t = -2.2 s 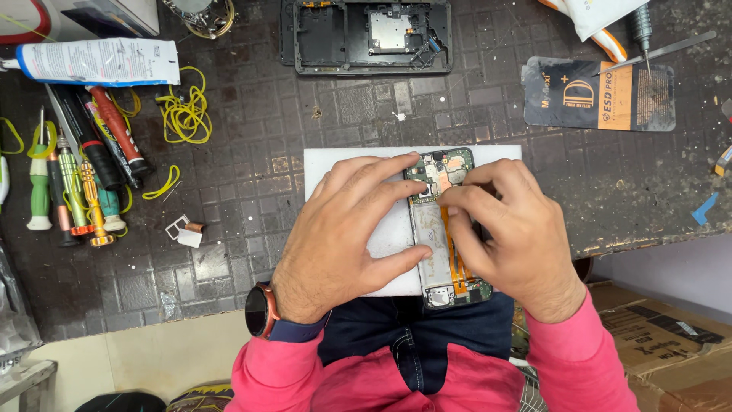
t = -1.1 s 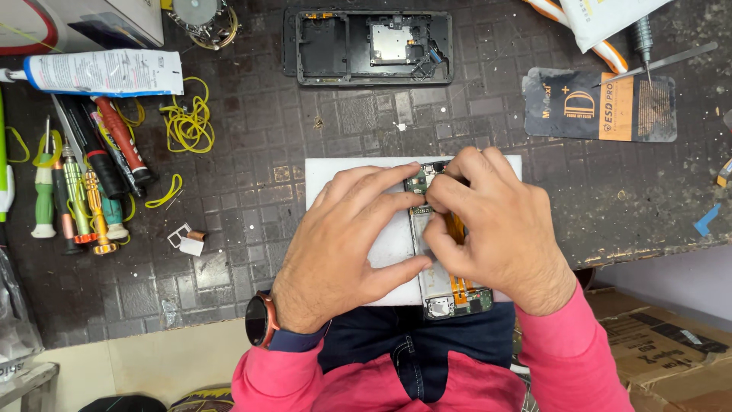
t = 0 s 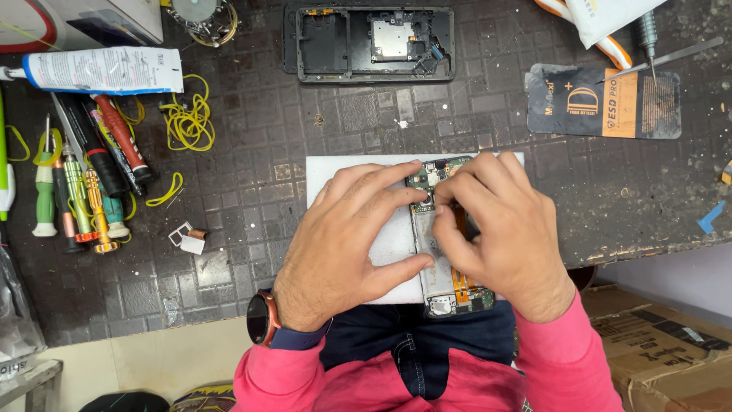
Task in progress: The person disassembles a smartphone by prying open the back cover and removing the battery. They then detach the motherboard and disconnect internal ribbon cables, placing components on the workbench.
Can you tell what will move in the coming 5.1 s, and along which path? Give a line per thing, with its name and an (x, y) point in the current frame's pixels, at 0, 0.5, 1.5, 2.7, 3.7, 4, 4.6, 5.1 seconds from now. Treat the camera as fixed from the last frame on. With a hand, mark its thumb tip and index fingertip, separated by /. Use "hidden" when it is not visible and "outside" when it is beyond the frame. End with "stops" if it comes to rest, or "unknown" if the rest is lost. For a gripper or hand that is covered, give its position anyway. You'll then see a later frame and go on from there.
orange ribbon cable: (460, 254) (460, 256) (493, 269) (468, 254) (459, 235) stops
small camera module: (426, 200) (426, 200) (426, 200) (426, 200) (396, 261) stops
left hand: (427, 263)/(417, 194) (425, 261)/(418, 195) (427, 260)/(419, 199) (417, 245)/(415, 197) (405, 227)/(411, 197) (422, 244)/(415, 199) (429, 268)/(426, 214) (424, 258)/(421, 212)
right hand: (442, 210)/(446, 201) (485, 211)/(485, 204) (503, 259)/(513, 246) (462, 287)/(522, 221) (488, 279)/(489, 221) (523, 234)/(538, 226) (548, 228)/(560, 232) (567, 223)/(583, 224)

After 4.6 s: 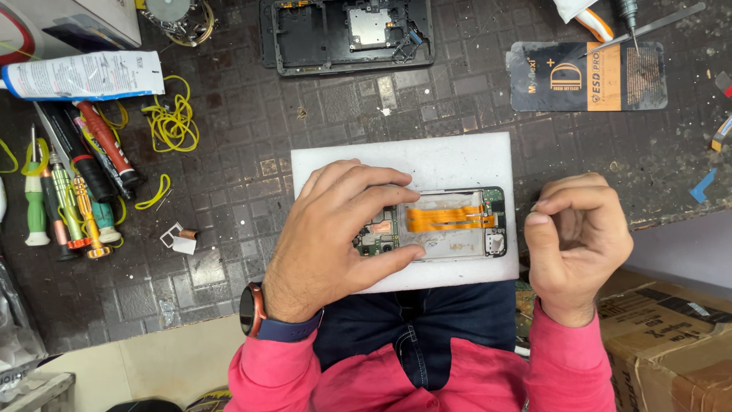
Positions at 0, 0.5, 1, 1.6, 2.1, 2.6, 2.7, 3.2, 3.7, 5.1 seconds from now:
opened smartphone chassis: (428, 224) (429, 225) (428, 226) (426, 226) (448, 210) (442, 221) (436, 232) (432, 238) stops
orange ribbon cable: (445, 219) (445, 219) (445, 219) (445, 219) (473, 208) (469, 241) (450, 242) (445, 253) stops
small camera module: (387, 247) (387, 247) (387, 247) (387, 247) (387, 214) (404, 202) (399, 206) stops
left hand: (416, 253)/(409, 199) (411, 243)/(404, 197) (401, 230)/(403, 196) (330, 219)/(362, 174) (333, 215)/(359, 168) (343, 212)/(360, 159) (347, 210)/(361, 160) (386, 214)/(373, 160) (394, 221)/(387, 177) (396, 224)/(389, 185)
right hand: (537, 206)/(549, 209) (555, 200)/(571, 200) (562, 196)/(579, 200) (465, 273)/(516, 164) (454, 254)/(497, 187) (439, 262)/(505, 210) (452, 255)/(492, 213) (456, 170)/(451, 169) (446, 175)/(447, 170) (445, 174)/(450, 176)

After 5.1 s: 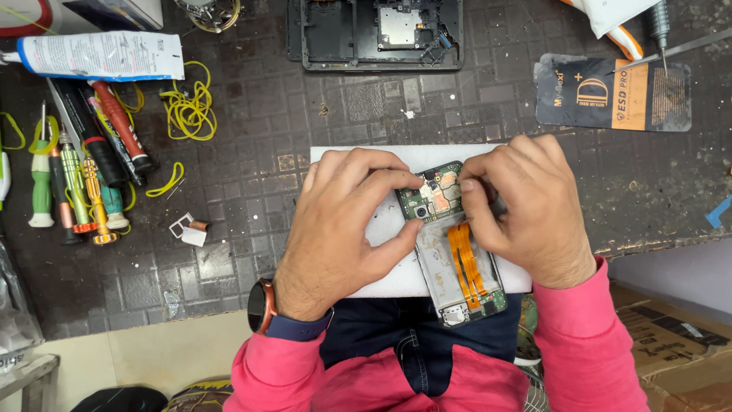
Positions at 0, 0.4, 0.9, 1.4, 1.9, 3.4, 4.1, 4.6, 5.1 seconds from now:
right hand: (466, 179)/(471, 181) (457, 181)/(464, 176) (489, 163)/(485, 168) (479, 168)/(475, 177) (464, 187)/(469, 182) (457, 180)/(471, 173) (469, 181)/(473, 176) (482, 177)/(480, 175) (475, 183)/(474, 180)

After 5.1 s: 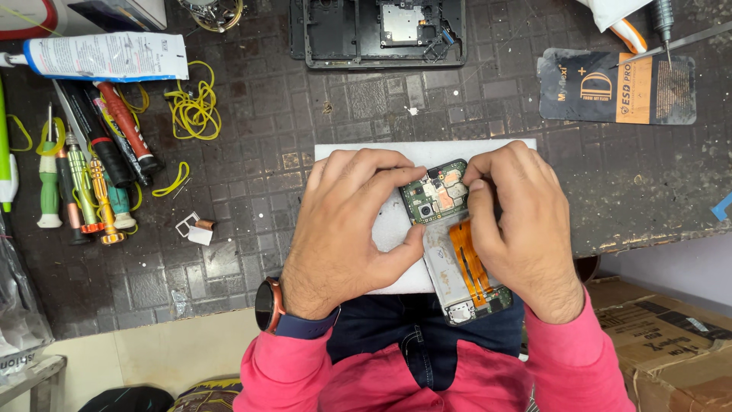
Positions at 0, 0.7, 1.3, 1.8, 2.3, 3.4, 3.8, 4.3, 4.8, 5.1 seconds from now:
thin black antenna cable: hidden hidden (485, 232) (495, 214) (501, 231) (560, 256) (550, 296) hidden hidden hidden
left hand: (418, 229)/(414, 174) (419, 230)/(415, 176) (418, 234)/(441, 188) (419, 234)/(444, 197) (419, 232)/(446, 193) (421, 230)/(451, 193) (445, 262)/(448, 194) (453, 269)/(448, 195) (451, 272)/(444, 195) (449, 272)/(442, 193)
right hand: (480, 181)/(479, 177) (465, 186)/(469, 177) (492, 195)/(492, 190) (511, 190)/(510, 198) (530, 211)/(524, 213) (641, 221)/(614, 230) (635, 306)/(615, 294) (707, 329)/(670, 322) outside (523, 8)/(533, 2)

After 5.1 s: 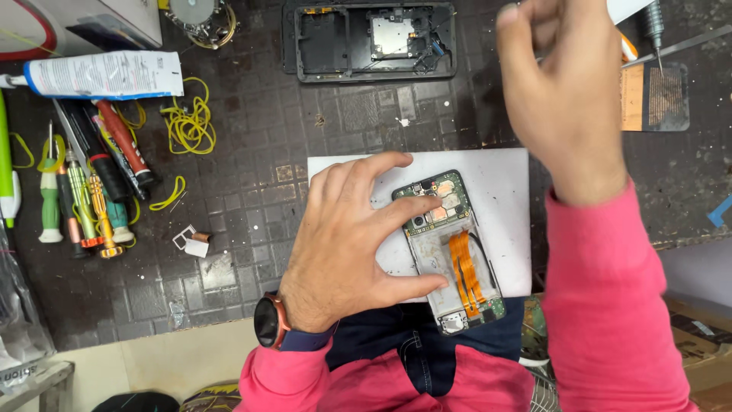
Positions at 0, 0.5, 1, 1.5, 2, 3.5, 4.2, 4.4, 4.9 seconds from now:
orange ribbon cable: (465, 270) (470, 283) (463, 265) (467, 271) (475, 246) (463, 233) stops
small camera module: (419, 221) (419, 221) (419, 221) (421, 220) (410, 270) stops
left hand: (440, 280)/(430, 202) (438, 279)/(429, 198) (435, 283)/(428, 201) (377, 249)/(401, 179) (360, 266)/(393, 194) (368, 253)/(402, 198) stops
right hand: (508, 17)/(518, 10) (480, 268)/(484, 246) (514, 293)/(549, 247) (430, 319)/(504, 256) (499, 290)/(498, 233) (434, 265)/(425, 251) (429, 276)/(419, 250) (431, 280)/(419, 257) (417, 273)/(425, 261)

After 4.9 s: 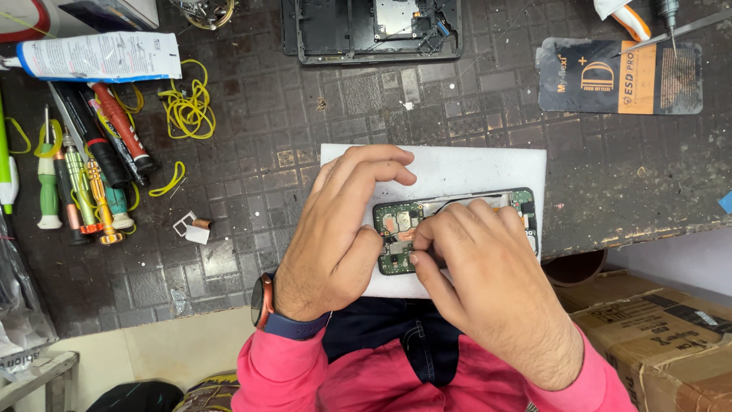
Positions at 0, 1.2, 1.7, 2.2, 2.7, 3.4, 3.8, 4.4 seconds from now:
small camera module: (414, 257) (415, 256) (415, 256) (413, 254) (414, 254) (414, 252) (438, 222) (489, 158)
left hand: (367, 235)/(402, 177) (395, 209)/(403, 173) (393, 210)/(402, 175) (393, 211)/(400, 174) (395, 217)/(399, 177) (384, 227)/(417, 185) (381, 227)/(417, 184) (380, 224)/(409, 186)
right hand: (417, 259)/(425, 246) (421, 242)/(426, 230) (429, 259)/(418, 243) (418, 254)/(426, 240) (417, 250)/(427, 238) (419, 243)/(429, 236) (427, 240)/(434, 229) (515, 145)/(516, 145)

